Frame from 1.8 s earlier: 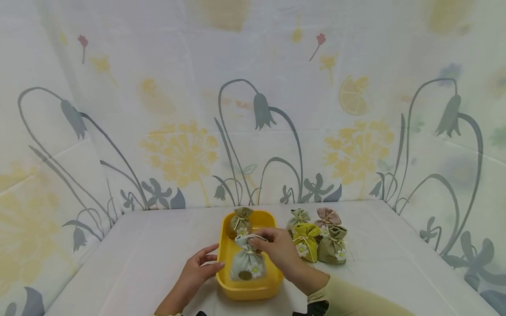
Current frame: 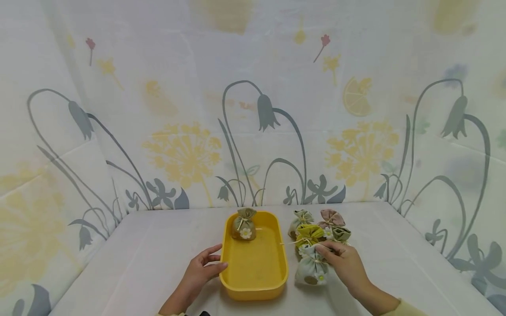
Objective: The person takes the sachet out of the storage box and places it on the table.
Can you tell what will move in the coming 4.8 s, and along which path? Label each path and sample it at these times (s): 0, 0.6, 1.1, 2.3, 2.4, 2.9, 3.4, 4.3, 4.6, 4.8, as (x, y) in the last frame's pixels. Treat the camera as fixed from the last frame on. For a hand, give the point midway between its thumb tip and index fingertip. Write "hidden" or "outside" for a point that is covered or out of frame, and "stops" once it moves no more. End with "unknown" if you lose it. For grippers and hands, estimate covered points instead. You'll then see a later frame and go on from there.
pale blue sachet with brown dot: (311, 268) (311, 266) (313, 257) stops
olive green sachet with white flower: (244, 226) (244, 226) (244, 226) (244, 226) (244, 226) (244, 226) (244, 226) (242, 230) (242, 237) (243, 248)
right hand: (316, 244) (317, 241) (320, 231) (279, 225) (276, 224) (262, 218) (256, 208) (244, 219) (244, 227) (246, 234)

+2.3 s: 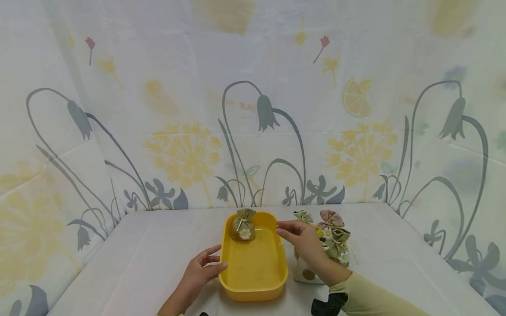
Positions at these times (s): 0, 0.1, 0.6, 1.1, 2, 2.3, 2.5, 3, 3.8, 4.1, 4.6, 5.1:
olive green sachet with white flower: (244, 226) (244, 226) (244, 226) (244, 226) (242, 232) (242, 239) (243, 249) (248, 270) (263, 272) (274, 277) (305, 282) (334, 281)
right hand: (279, 226) (275, 225) (261, 218) (256, 209) (243, 219) (243, 227) (245, 235) (250, 249) (269, 246) (282, 251) (311, 254) (338, 256)

